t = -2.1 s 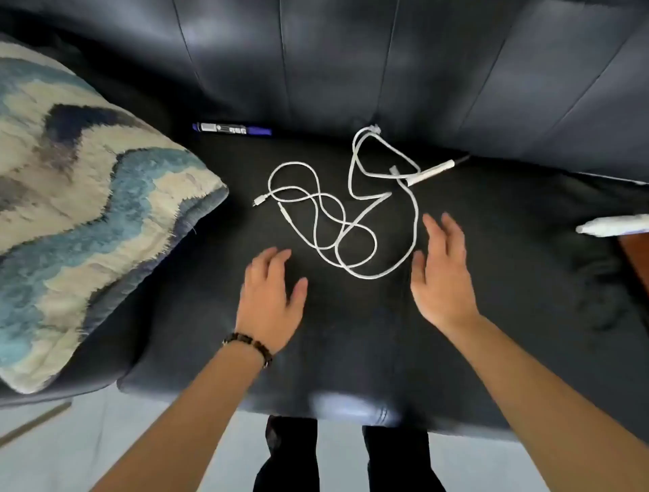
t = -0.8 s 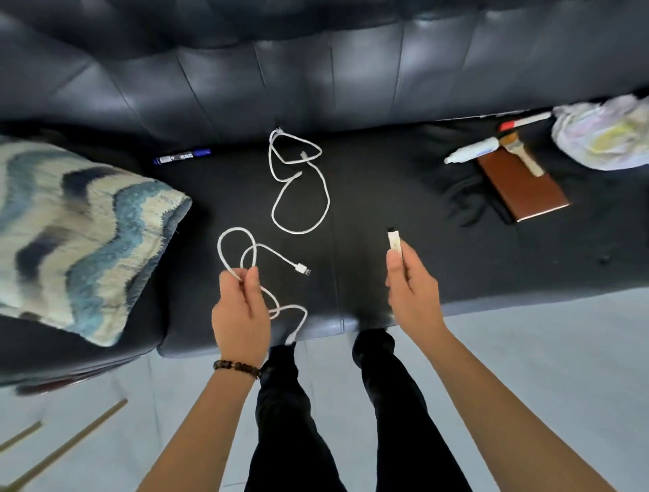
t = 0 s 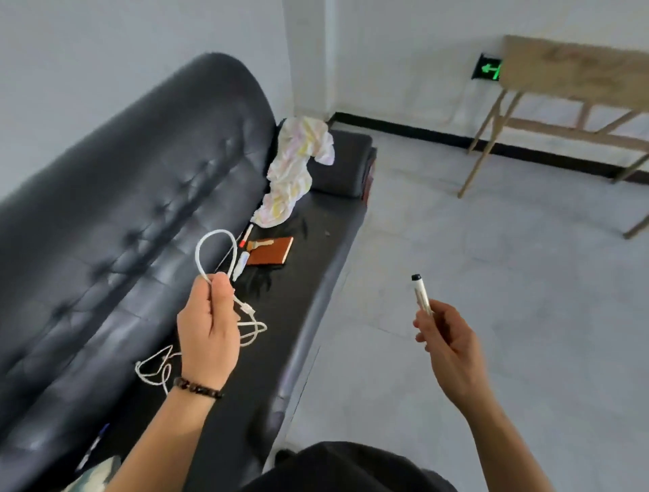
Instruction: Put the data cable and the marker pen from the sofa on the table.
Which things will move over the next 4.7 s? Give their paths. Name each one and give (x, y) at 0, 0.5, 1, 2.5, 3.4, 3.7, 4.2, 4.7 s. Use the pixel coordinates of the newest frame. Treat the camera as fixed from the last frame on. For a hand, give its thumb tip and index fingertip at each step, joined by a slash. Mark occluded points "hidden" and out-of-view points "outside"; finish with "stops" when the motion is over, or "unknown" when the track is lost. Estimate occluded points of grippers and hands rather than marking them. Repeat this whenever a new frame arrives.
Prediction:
white data cable: (229, 284) (619, 251) outside outside outside outside stops
black-capped marker pen: (422, 297) outside outside outside outside outside outside outside
left hand: (217, 278)/(230, 297) (641, 239)/(606, 253) outside outside outside outside outside outside
right hand: (420, 313)/(416, 308) outside outside outside outside outside outside outside

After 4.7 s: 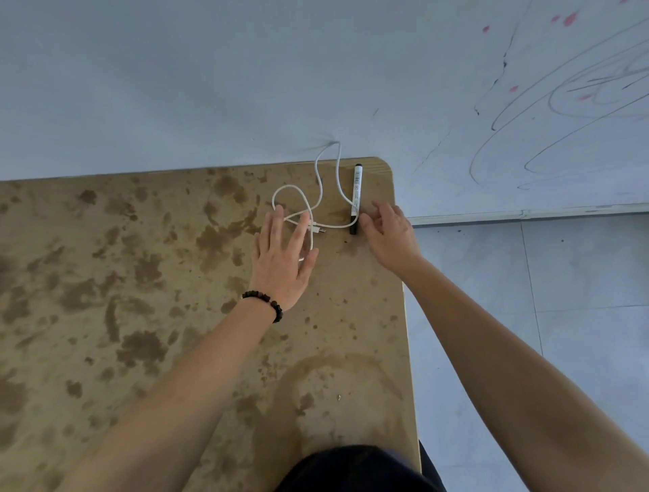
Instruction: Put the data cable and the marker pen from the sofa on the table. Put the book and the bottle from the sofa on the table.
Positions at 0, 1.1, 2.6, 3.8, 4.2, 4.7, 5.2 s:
left hand: (312, 248)/(302, 214) outside unknown
right hand: (365, 216)/(372, 204) outside unknown

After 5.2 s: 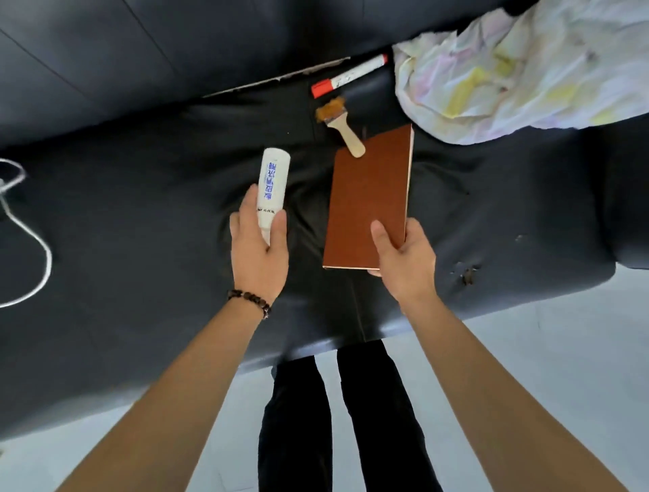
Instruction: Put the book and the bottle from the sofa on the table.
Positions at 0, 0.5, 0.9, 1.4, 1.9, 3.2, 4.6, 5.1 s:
brown book: (369, 201) hidden hidden hidden hidden hidden outside outside
small white bottle: (272, 190) hidden hidden hidden hidden hidden outside outside

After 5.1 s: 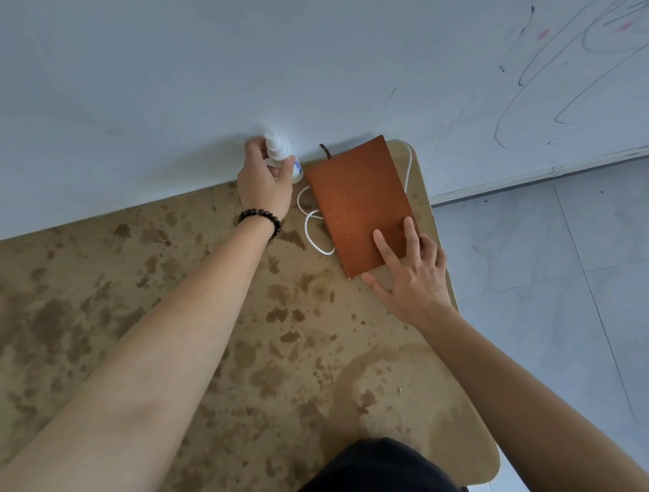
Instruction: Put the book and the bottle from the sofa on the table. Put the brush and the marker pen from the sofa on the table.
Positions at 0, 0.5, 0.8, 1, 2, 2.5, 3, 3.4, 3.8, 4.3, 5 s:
left hand: (289, 157)/(271, 146) (285, 169)/(256, 151) (209, 320)/(210, 293) outside/(154, 449) outside outside outside outside outside outside outside
right hand: (368, 273)/(382, 232) (364, 262)/(374, 231) (386, 315)/(383, 292) (391, 491)/(396, 426) outside outside outside outside outside outside outside

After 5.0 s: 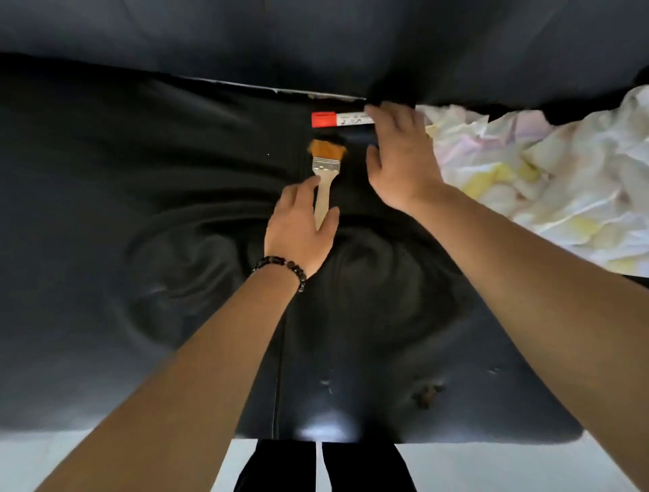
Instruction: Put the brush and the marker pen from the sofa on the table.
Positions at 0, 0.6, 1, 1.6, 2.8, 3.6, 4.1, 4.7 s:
wooden-handled paintbrush: (324, 181) (301, 206) (291, 210) hidden hidden hidden hidden outside
red-capped marker pen: (350, 119) (358, 166) (355, 196) hidden hidden hidden hidden outside
left hand: (331, 208)/(314, 180) (278, 239)/(281, 219) (269, 253)/(269, 226) unknown
right hand: (372, 149)/(373, 108) (389, 172)/(386, 137) (360, 227)/(364, 215) unknown

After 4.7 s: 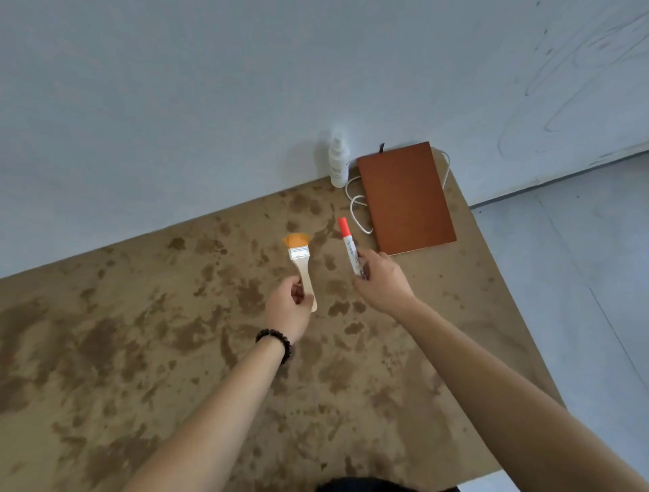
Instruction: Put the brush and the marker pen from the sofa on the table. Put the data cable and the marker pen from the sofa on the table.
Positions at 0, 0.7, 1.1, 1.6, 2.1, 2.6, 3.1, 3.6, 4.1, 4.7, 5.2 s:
wooden-handled paintbrush: (301, 266) (328, 235) (328, 235) hidden hidden hidden hidden hidden hidden hidden hidden
red-capped marker pen: (351, 249) (345, 229) (345, 229) hidden hidden hidden hidden hidden hidden hidden hidden
left hand: (308, 296)/(309, 286) (314, 276)/(310, 264) outside outside unknown
right hand: (359, 277)/(354, 259) (363, 259)/(363, 249) (374, 420)/(364, 399) outside unknown

